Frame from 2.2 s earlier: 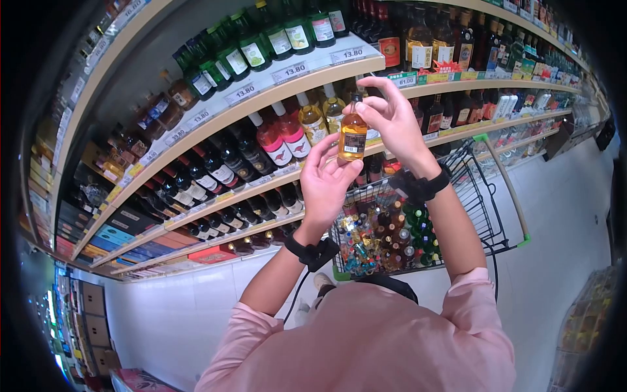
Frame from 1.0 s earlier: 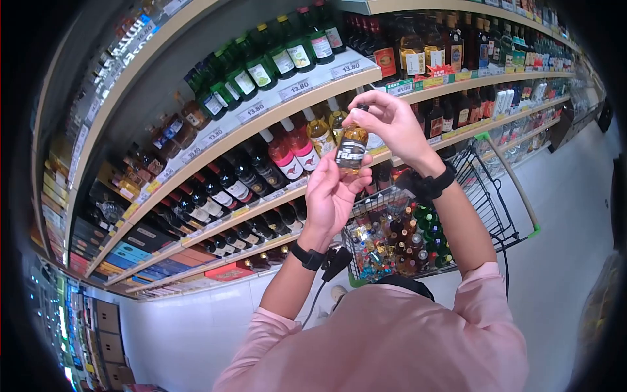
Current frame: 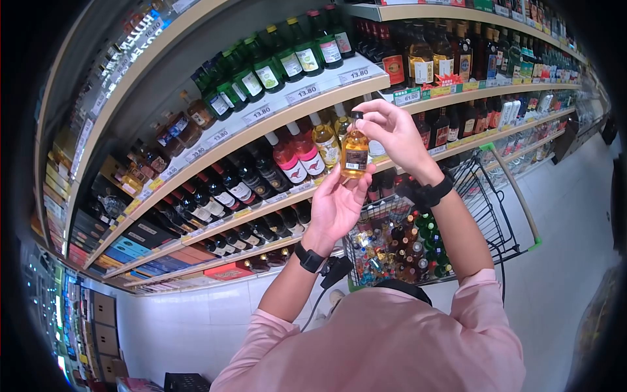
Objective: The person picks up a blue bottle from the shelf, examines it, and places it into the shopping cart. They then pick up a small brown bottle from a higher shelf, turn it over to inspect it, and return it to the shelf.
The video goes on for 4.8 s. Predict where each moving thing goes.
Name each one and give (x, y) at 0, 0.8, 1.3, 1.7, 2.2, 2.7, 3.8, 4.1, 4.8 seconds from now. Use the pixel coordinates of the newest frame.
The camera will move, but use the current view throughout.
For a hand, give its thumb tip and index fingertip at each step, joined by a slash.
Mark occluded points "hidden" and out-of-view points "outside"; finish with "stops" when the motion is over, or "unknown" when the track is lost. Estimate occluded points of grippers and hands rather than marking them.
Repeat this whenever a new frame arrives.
mini amber liquor bottle with black label: (355, 150) (343, 157) (340, 157) (330, 156) (314, 167) (287, 170) (199, 198) (184, 214) (195, 232)
left hand: (334, 165)/(355, 156) (351, 179)/(330, 160) (352, 174)/(330, 157) (344, 173)/(321, 154) (302, 182)/(308, 164) (275, 193)/(289, 174) (199, 210)/(206, 199) (184, 224)/(188, 213) (194, 237)/(201, 229)
right hand: (361, 124)/(354, 111) (351, 133)/(344, 120) (343, 134)/(337, 121) (327, 127)/(326, 122) (307, 136)/(298, 129) (276, 143)/(269, 134) (186, 187)/(187, 180) (172, 200)/(175, 196) (181, 216)/(183, 211)

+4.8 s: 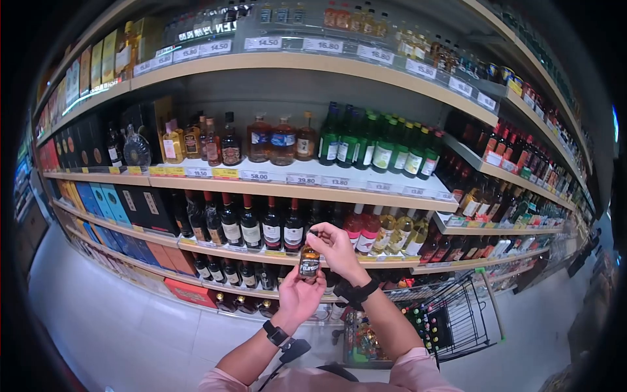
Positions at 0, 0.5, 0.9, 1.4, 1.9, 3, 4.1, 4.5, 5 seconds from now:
mini amber liquor bottle with black label: (310, 261) (385, 283) (417, 292) (425, 273) (469, 169) (469, 63) (460, 68) (462, 69) hidden
left hand: (297, 265)/(312, 260) (367, 291)/(378, 287) (402, 302)/(406, 297) (412, 283)/(412, 281) (384, 240)/(390, 242) (352, 221)/(355, 222) (345, 208)/(351, 208) stops
right hand: (308, 238)/(308, 234) (397, 265)/(394, 256) (428, 280)/(426, 268) (435, 259)/(433, 254) (481, 151)/(479, 158) (471, 52)/(479, 53) (458, 68)/(462, 65) (460, 70)/(468, 60) (485, 70)/(491, 65)

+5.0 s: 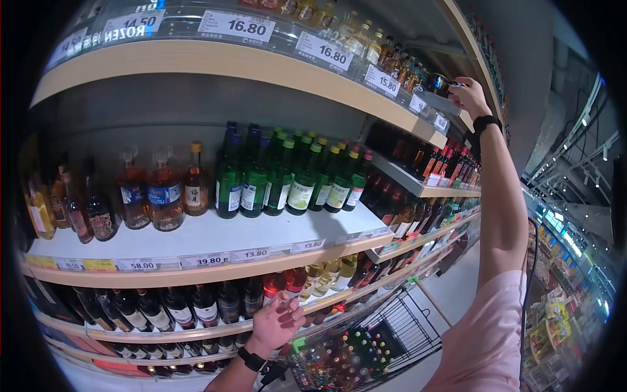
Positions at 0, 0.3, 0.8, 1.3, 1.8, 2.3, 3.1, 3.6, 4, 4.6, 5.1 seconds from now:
mini golden liquor bottle with white label: hidden hidden hidden hidden hidden hidden (298, 355) (328, 345) (348, 346) (321, 374) (329, 381)
left hand: (273, 300)/(284, 297) (284, 304)/(298, 305) (305, 316)/(312, 327) (313, 348)/(317, 348) (324, 357)/(327, 360) (313, 370)/(322, 371) (288, 388)/(297, 386) (284, 377)/(291, 378) (290, 383)/(295, 381) (311, 387)/(315, 378) outside/(316, 382)
right hand: (451, 87)/(454, 81) (481, 155)/(483, 149) (374, 345)/(374, 342) (358, 371)/(356, 371) (350, 369)/(349, 371) (322, 371)/(318, 368) (298, 358)/(297, 355) (326, 347)/(328, 342) (354, 343)/(345, 341) (332, 368)/(315, 360) (333, 366)/(325, 368)

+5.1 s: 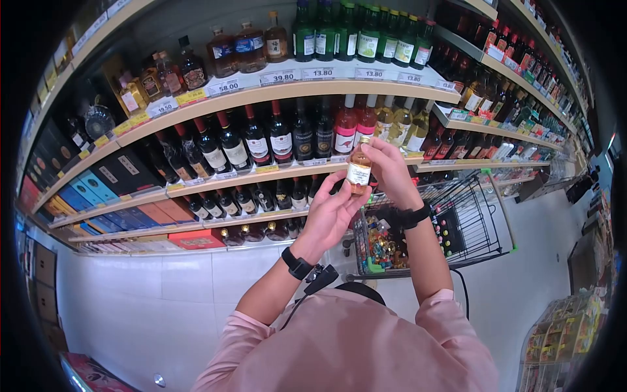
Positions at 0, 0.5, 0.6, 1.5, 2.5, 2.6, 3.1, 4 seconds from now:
mini golden liquor bottle with white label: (360, 167) (368, 169) (365, 172) (365, 163) (359, 168) (357, 169) (351, 169) (339, 157)
left hand: (345, 182)/(350, 172) (372, 194)/(358, 169) (379, 197)/(358, 163) (364, 180)/(356, 168) (341, 174)/(356, 169) (341, 175)/(350, 168) (334, 179)/(350, 173) (323, 174)/(334, 167)
right hand: (364, 145)/(358, 149) (371, 147)/(367, 151) (369, 149)/(365, 153) (372, 138)/(362, 133) (364, 143)/(355, 133) (363, 146)/(356, 137) (357, 146)/(351, 134) (342, 131)/(336, 122)

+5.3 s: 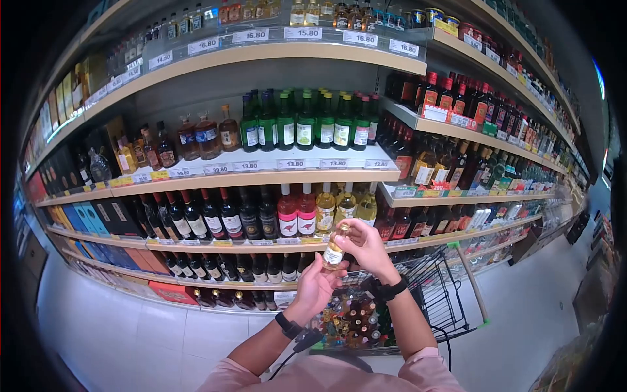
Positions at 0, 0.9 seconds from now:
mini golden liquor bottle with white label: (335, 251) (361, 181)
left hand: (317, 254)/(336, 253) (315, 219)/(319, 221)
right hand: (337, 238)/(337, 226) (371, 165)/(368, 165)

